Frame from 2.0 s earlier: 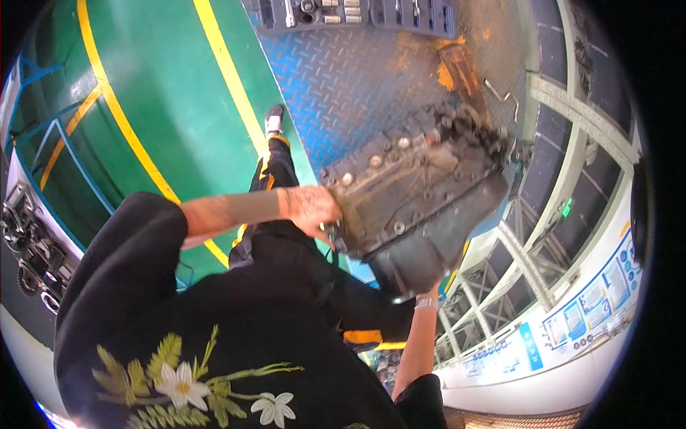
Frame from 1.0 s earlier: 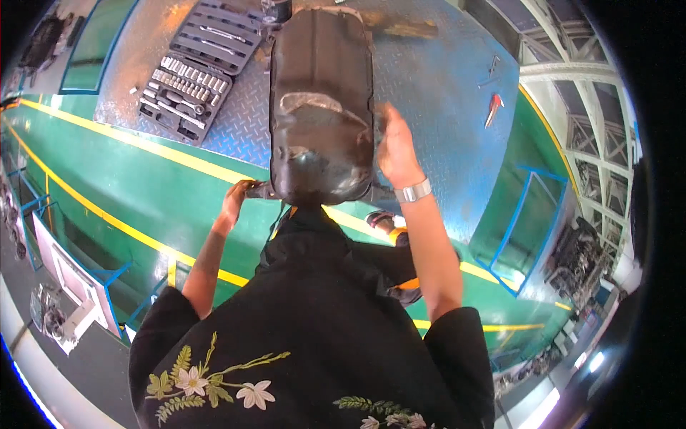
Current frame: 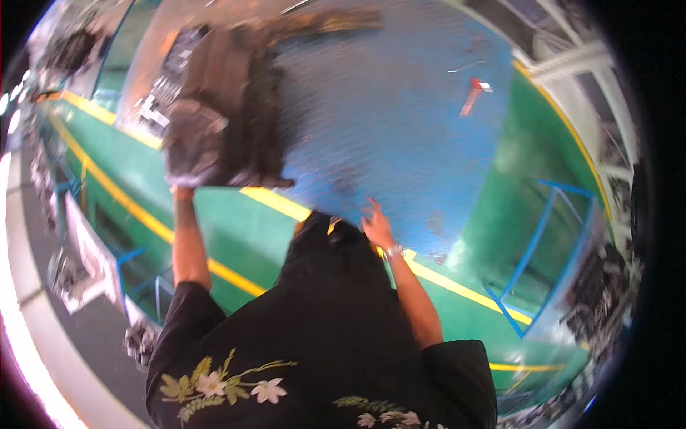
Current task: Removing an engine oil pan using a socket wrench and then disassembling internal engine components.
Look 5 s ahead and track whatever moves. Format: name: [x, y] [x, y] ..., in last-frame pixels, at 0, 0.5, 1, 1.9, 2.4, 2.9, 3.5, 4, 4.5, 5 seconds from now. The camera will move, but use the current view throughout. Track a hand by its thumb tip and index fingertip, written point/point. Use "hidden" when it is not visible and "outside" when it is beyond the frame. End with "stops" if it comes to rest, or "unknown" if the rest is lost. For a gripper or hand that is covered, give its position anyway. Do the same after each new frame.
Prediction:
engine block with black oil pan: [225, 107] [222, 110] [263, 107] [311, 129] [350, 156] stops
worn wooden beam: [316, 24] [316, 24] [316, 24] [316, 24] [316, 24] [316, 24] [316, 24] [316, 24] [302, 46] [291, 74]
left hand: [183, 157]/[188, 151] [178, 171]/[182, 163] [229, 188]/[237, 186] [325, 230]/[332, 223] [284, 239]/[270, 251] [340, 116]/[334, 143] [457, 43]/[459, 54] [350, 13]/[345, 21] [360, 27]/[360, 37] [329, 23]/[337, 31]
right hand: [364, 217]/[364, 205] [291, 181]/[293, 175] [348, 121]/[346, 109] [405, 105]/[393, 88] [536, 99]/[538, 110] [570, 83]/[570, 80] outside outside outside outside

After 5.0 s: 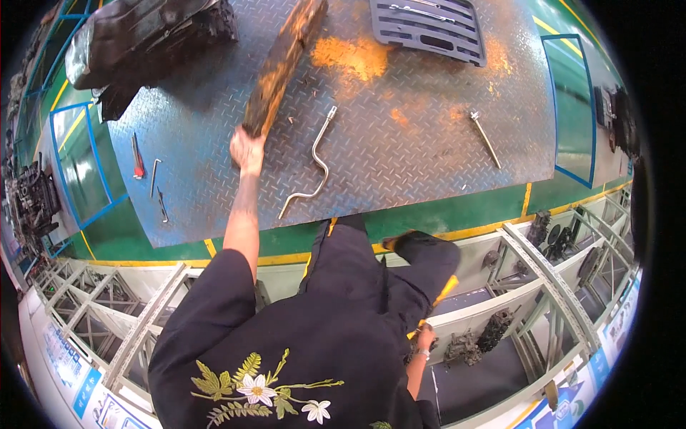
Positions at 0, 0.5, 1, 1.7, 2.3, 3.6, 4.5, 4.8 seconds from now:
worn wooden beam: [281, 62] [288, 35] stops
chrome speed handle wrench: [323, 166] [323, 166] [349, 173] [333, 182] [348, 168] [348, 147] [327, 146] [348, 161]
left hand: [262, 132]/[245, 126] [344, 99]/[328, 87] [372, 153]/[369, 144] [360, 165]/[358, 164] [376, 166]/[374, 164] [365, 115]/[359, 109] [384, 100]/[383, 100] [381, 107]/[377, 98]
right hand: [425, 322]/[420, 322] [538, 294]/[539, 288] [387, 138]/[376, 131] outside outside outside outside [160, 17]/[149, 14]

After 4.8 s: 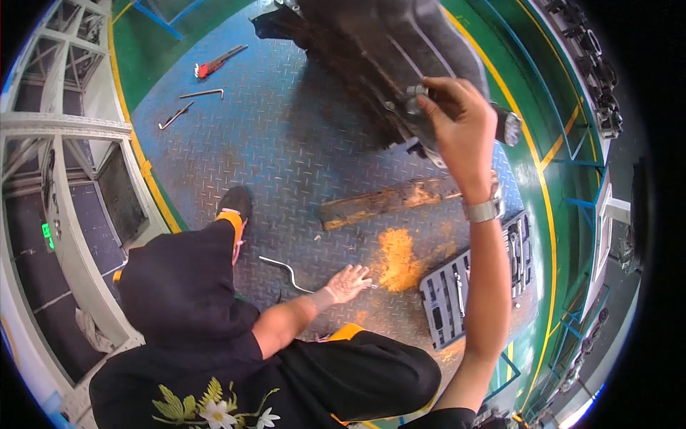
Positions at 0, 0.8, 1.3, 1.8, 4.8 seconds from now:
chrome speed handle wrench: [302, 289] [346, 291] [392, 272] [536, 258] [426, 56]
chrome socket: [417, 92] [403, 107] [403, 103] [403, 103] [396, 106]
left hand: [361, 286]/[367, 277] [386, 308]/[394, 300] [445, 285]/[442, 278] [479, 129]/[476, 175] outside
right hand: [422, 100]/[428, 81] [412, 115]/[414, 100] [417, 118]/[406, 82] [522, 377]/[504, 338] unknown

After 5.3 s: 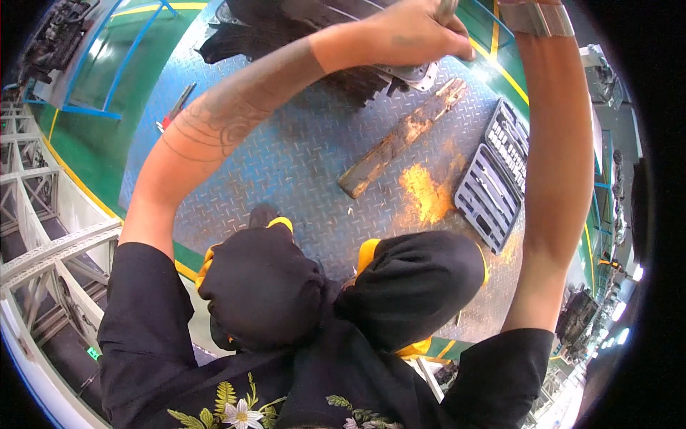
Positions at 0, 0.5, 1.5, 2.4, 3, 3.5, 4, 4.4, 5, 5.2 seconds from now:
chrome speed handle wrench: [446, 11] [514, 219] [542, 310] [467, 308] [464, 312] [471, 292] [443, 279] [446, 267] [509, 176] [482, 103]
chrome socket: hidden hidden hidden hidden hidden [458, 218] [418, 226] [418, 198] [408, 85] [375, 53]
left hand: [471, 46]/[453, 56] [432, 146]/[419, 135] [401, 154]/[383, 146] [506, 131]/[505, 122] [506, 151]/[501, 148] [457, 221]/[468, 214] [417, 235]/[427, 229] [415, 237]/[426, 229] [516, 161]/[502, 149] [474, 90]/[460, 81]

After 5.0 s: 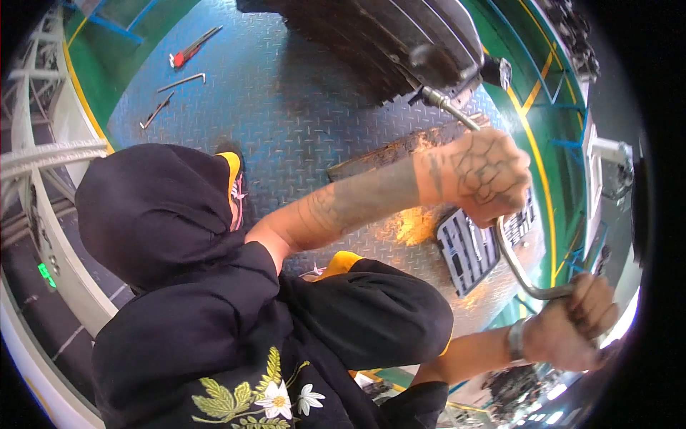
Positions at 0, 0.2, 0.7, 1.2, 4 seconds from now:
chrome speed handle wrench: [501, 223] [500, 143] [501, 125] [514, 86] outside
chrome socket: [431, 97] [409, 54] [412, 67] [408, 59] [392, 54]
left hand: [511, 210]/[502, 194] [496, 127]/[485, 113] [476, 102]/[470, 87] [558, 89]/[537, 82] [530, 22]/[516, 17]

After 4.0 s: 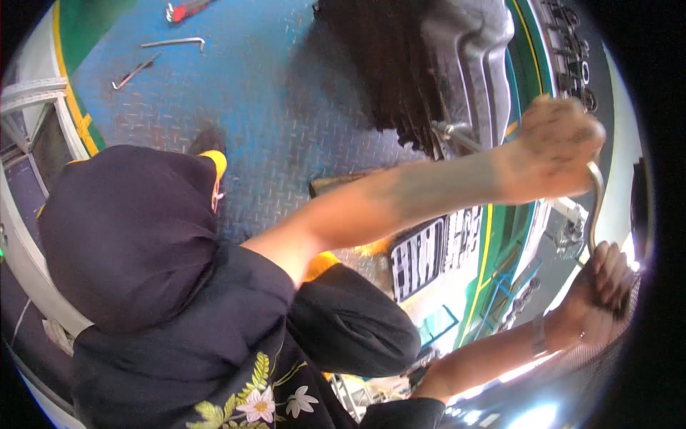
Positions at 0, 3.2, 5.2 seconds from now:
chrome speed handle wrench: [584, 161] [515, 226] [443, 254]
chrome socket: [442, 129] [448, 132] [435, 223]
left hand: [568, 174]/[560, 163] [404, 90]/[424, 82] [517, 47]/[528, 56]

